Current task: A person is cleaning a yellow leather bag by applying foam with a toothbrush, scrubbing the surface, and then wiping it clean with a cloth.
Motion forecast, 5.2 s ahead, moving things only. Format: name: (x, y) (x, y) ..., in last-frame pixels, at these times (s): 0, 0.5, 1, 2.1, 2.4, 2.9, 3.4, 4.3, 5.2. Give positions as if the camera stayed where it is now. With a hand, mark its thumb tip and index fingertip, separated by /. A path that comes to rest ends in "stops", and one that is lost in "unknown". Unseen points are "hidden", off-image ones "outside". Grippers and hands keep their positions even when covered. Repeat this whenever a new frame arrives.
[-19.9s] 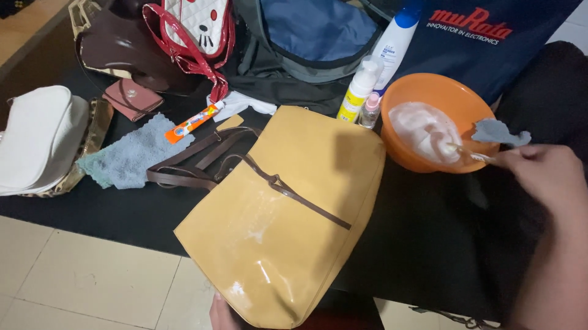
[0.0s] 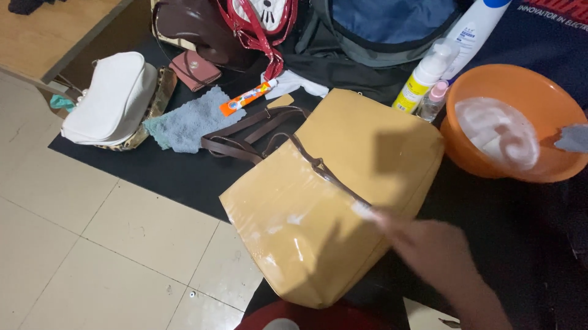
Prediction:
yellow leather bag: (331, 192) (332, 195) (330, 195) (328, 195) (321, 196) (294, 195) (297, 197) (325, 185) (325, 185)
white toothbrush: (364, 212) (347, 234) (323, 244) (286, 221) (303, 190) (401, 163) (405, 186) (411, 202) (400, 199)
blue, green and pink cloth: (191, 122) (191, 122) (191, 122) (191, 122) (191, 122) (191, 122) (191, 122) (191, 122) (208, 113)
right hand: (387, 235)/(374, 216) (369, 256)/(351, 233) (355, 268)/(337, 250) (307, 220)/(285, 214) (321, 193)/(301, 183) (428, 191)/(414, 186) (435, 213)/(422, 206) (441, 227)/(428, 223) (423, 216)/(418, 207)

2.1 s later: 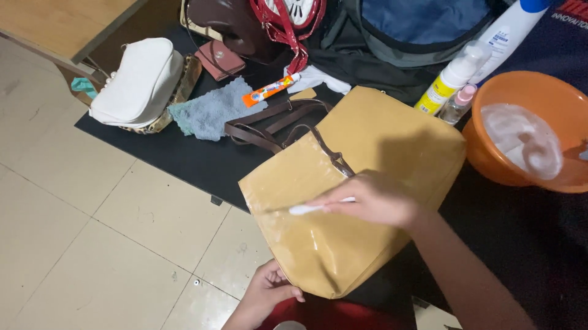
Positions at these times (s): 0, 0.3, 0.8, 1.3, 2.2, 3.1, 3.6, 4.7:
yellow leather bag: (347, 188) (341, 188) (315, 184) (321, 185) (352, 173) stops
white toothbrush: (308, 209) (326, 179) (424, 161) (425, 184) (430, 201) (418, 197) (413, 192) hidden
blue, green and pink cloth: (213, 110) (213, 110) (213, 110) (213, 110) (213, 110) (232, 101) (217, 118) (402, 202)
left hand: (304, 293)/(302, 276) (269, 275)/(280, 260) (242, 257)/(234, 223) (220, 227)/(222, 194) (226, 156)/(219, 147) (235, 120)/(223, 112) (219, 104)/(204, 102) (396, 215)/(401, 207)
right hand: (328, 209)/(307, 202) (345, 183)/(324, 173) (451, 189)/(436, 184) (454, 212)/(441, 205) (459, 227)/(446, 222) (441, 215)/(436, 206) (453, 221)/(448, 202) (433, 179)/(420, 183)

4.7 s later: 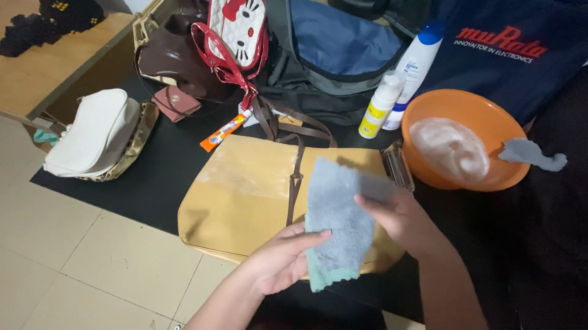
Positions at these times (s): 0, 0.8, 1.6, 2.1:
blue, green and pink cloth: (340, 220) (329, 246) (320, 201) (314, 211)
left hand: (330, 234)/(339, 226) (325, 244)/(332, 233) (307, 197)/(321, 185) (319, 208)/(322, 190)
right hand: (357, 197)/(351, 202) (351, 242)/(332, 219) (335, 201)/(343, 194) (331, 216)/(345, 185)

